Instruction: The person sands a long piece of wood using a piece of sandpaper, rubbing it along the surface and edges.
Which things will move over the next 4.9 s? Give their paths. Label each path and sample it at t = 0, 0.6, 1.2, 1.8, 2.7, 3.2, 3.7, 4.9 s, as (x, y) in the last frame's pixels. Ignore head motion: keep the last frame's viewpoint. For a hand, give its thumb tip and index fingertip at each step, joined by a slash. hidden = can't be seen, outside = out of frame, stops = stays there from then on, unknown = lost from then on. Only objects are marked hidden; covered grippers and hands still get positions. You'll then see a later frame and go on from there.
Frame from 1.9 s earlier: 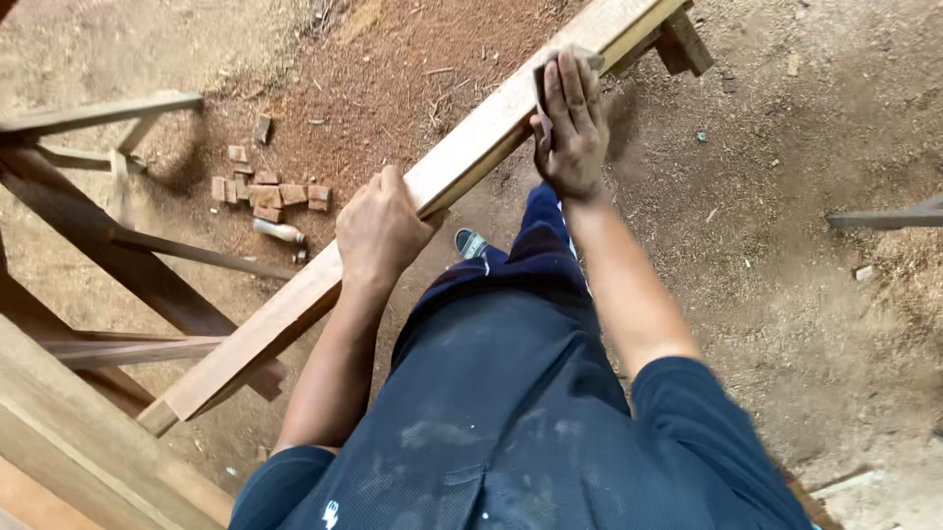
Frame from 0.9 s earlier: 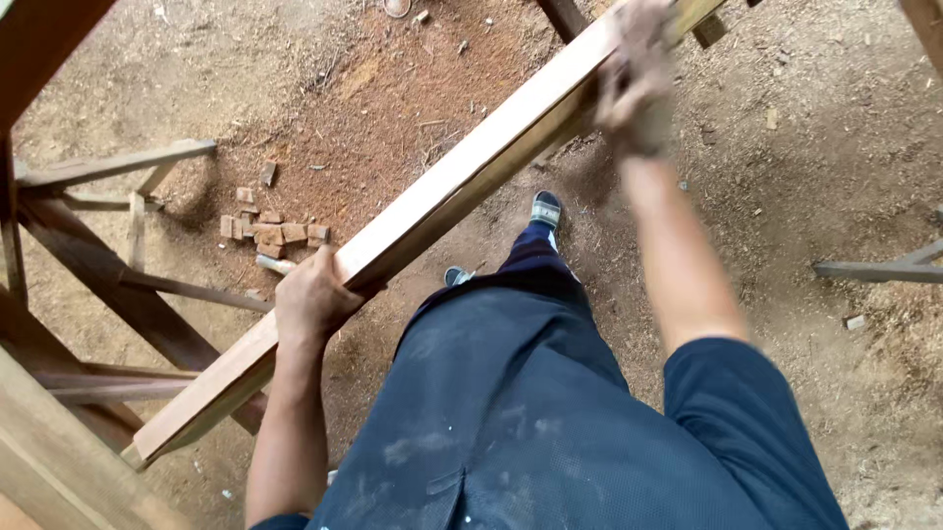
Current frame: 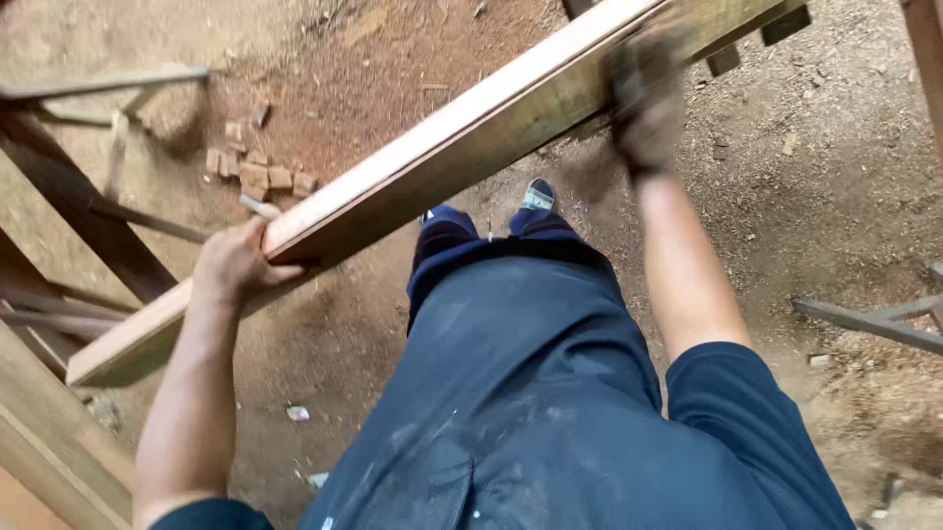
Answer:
long wooden plank: (439, 159) (441, 162) (442, 159) (434, 164) (418, 179) (411, 192) (418, 191) (367, 225)
folded piece of sandpaper: (639, 59) (537, 129) (526, 67) (497, 49) (603, 20) (527, 137) (624, 111) (585, 66)
left hand: (306, 267)/(273, 218) (313, 261)/(279, 210) (321, 264)/(282, 211) (319, 240)/(288, 208) (349, 265)/(306, 189) (404, 257)/(370, 171) (416, 248)/(376, 167) (512, 200)/(479, 108)
right hand: (627, 67)/(629, 21) (560, 127)/(548, 91) (510, 79)/(502, 66) (492, 36)/(512, 64) (584, 23)/(571, 15) (537, 166)/(509, 144) (658, 128)/(616, 109) (652, 62)/(618, 56)

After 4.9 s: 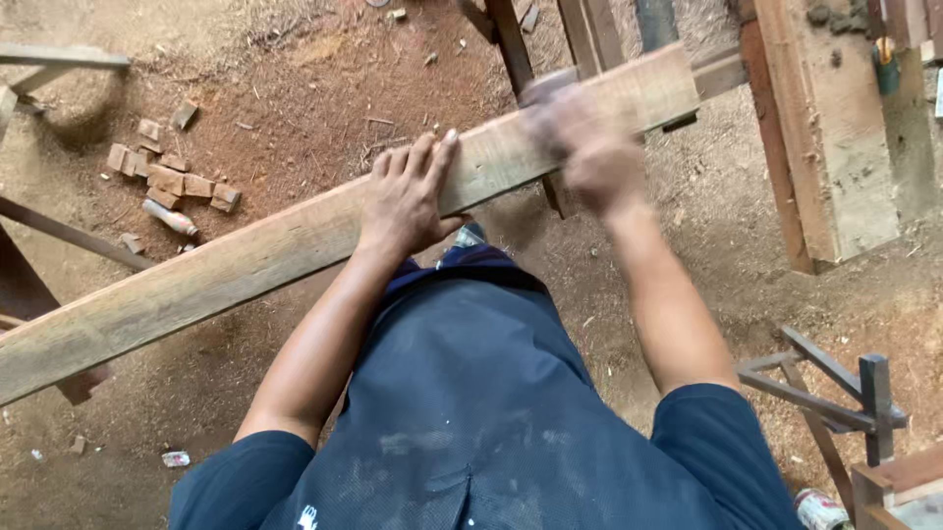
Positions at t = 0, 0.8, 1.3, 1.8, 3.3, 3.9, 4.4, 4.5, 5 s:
long wooden plank: (327, 231) (347, 227) (357, 223) (358, 225) (274, 212) (204, 259) (188, 281) stops
folded piece of sandpaper: (550, 103) (605, 74) (496, 153) (483, 177) hidden (75, 318) (84, 340) outside (50, 329)
left hand: (474, 218)/(449, 128) (479, 223)/(464, 135) (491, 224)/(492, 151) (497, 217)/(505, 176) unknown
right hand: (607, 106)/(578, 98) (623, 68)/(611, 65) (498, 201)/(500, 176) (524, 106)/(544, 85) (321, 213)/(311, 142) (213, 307)/(145, 234) (179, 330)/(104, 269) (179, 327)/(107, 267) (189, 323)/(111, 265)

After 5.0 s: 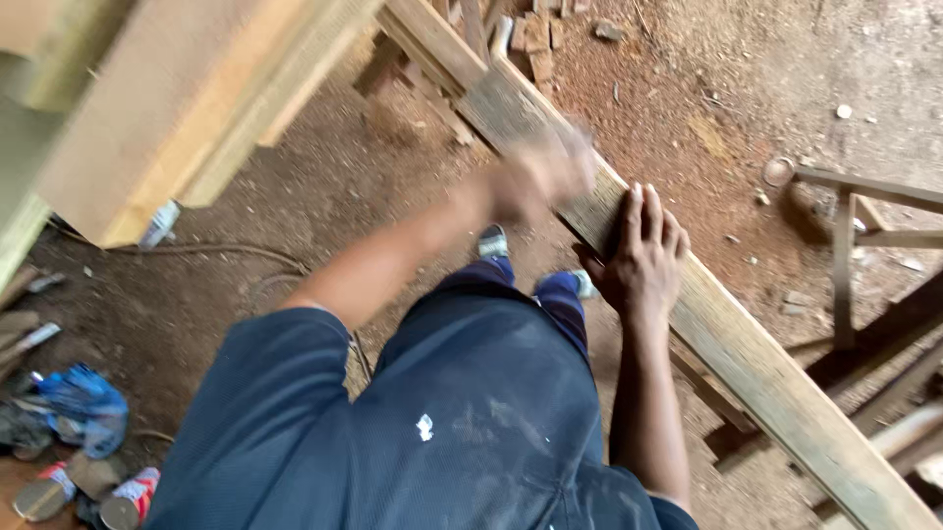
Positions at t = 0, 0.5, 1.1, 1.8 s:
long wooden plank: (704, 317) (685, 301) (697, 314) (705, 319)
folded piece of sandpaper: (567, 159) (497, 103) (538, 197) (610, 222)
left hand: (565, 138)/(584, 130) (520, 152)/(538, 145) (523, 171)/(539, 161) (594, 245)/(613, 223)
right hand: (573, 253)/(638, 187) (577, 252)/(646, 189) (576, 251)/(648, 191) (575, 260)/(616, 220)

